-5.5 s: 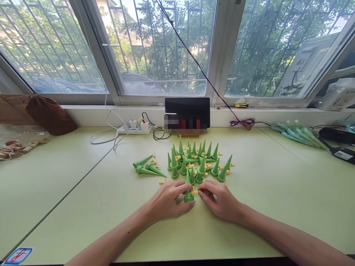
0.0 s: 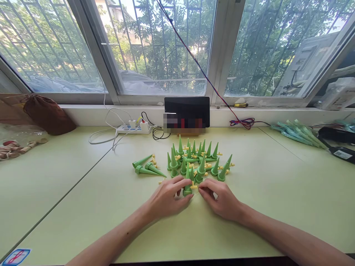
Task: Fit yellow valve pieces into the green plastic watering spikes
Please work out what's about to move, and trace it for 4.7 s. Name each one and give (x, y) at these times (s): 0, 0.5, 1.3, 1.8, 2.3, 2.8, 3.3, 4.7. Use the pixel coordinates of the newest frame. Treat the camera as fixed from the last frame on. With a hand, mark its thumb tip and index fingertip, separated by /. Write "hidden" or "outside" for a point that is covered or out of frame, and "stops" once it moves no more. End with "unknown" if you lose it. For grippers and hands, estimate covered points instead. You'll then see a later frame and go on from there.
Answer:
left hand: (189, 194)/(192, 186) (188, 193)/(191, 186) (189, 194)/(192, 186) (190, 194)/(194, 187) (189, 193)/(189, 171) (191, 193)/(187, 190) (189, 193)/(187, 189) (190, 195)/(184, 196)

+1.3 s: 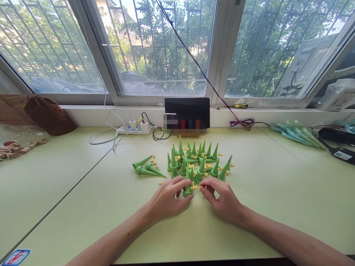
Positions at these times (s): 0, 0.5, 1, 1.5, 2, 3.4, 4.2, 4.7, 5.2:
left hand: (189, 194)/(192, 187) (190, 195)/(194, 188) (189, 194)/(189, 172) (191, 193)/(187, 190) (189, 194)/(187, 189) (190, 195)/(184, 196) (191, 194)/(185, 194) stops

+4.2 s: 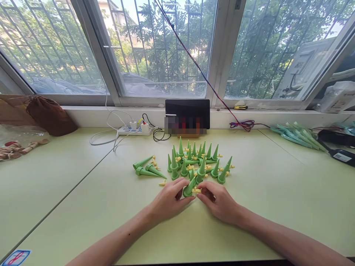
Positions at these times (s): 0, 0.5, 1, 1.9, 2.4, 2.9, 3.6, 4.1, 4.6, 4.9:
right hand: (198, 194)/(198, 193) (199, 192)/(199, 196) (199, 192)/(199, 198) (199, 193)/(199, 199) (199, 194)/(197, 195) (198, 194)/(197, 195) (199, 192)/(197, 197) (199, 192)/(201, 202) (199, 195)/(198, 196) (200, 195)/(198, 199)

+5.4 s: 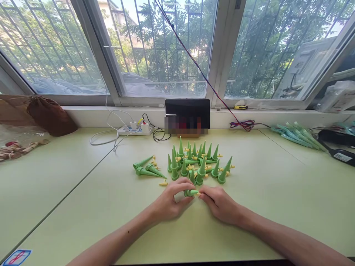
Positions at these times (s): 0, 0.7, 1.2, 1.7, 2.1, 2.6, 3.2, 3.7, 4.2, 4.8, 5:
right hand: (201, 194)/(202, 203) (199, 193)/(198, 195) (199, 196)/(198, 198) (199, 199)/(198, 202) (199, 198)/(198, 202) (199, 199)/(199, 203) (199, 197)/(200, 205) (200, 198)/(203, 208) (201, 197)/(206, 209) stops

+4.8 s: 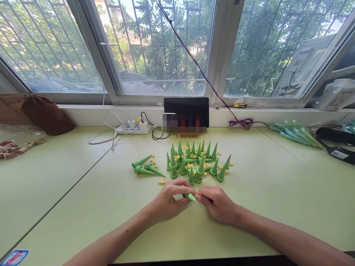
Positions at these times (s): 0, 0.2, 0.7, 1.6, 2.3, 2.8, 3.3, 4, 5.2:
green plastic watering spike: (189, 196) (189, 194) (187, 190) (158, 155) (165, 158) stops
yellow valve piece: (196, 196) (196, 194) (193, 189) (163, 155) hidden hidden hidden hidden hidden
left hand: (192, 197)/(198, 198) (193, 197)/(197, 196) (189, 191)/(194, 189) (164, 153)/(160, 163) (168, 159)/(167, 156) (145, 154)/(148, 154) (146, 160)/(149, 163) (149, 161)/(148, 169) (148, 154)/(150, 158)
right hand: (198, 196)/(205, 207) (198, 194)/(205, 206) (200, 187)/(209, 200) (197, 200)/(210, 212) (200, 199)/(207, 210) (203, 191)/(204, 194) (203, 195)/(204, 199) (202, 200)/(201, 199) (200, 194)/(204, 202)

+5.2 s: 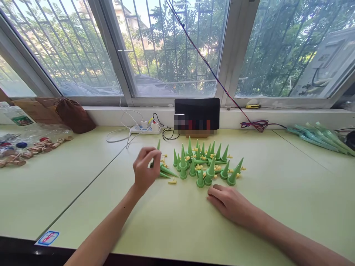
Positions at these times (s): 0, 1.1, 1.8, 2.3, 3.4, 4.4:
green plastic watering spike: (157, 154) (196, 186) (194, 189) (197, 192) (197, 186) (198, 188)
left hand: (159, 153)/(161, 156) (196, 190)/(201, 178) (196, 185)/(194, 189) (200, 198)/(193, 201) (200, 189)/(200, 188) (201, 192)/(202, 191)
right hand: (209, 196)/(213, 204) (212, 196)/(212, 205) (211, 196)/(211, 204) (211, 197)/(209, 204) (212, 191)/(206, 192) (210, 192)/(204, 194)

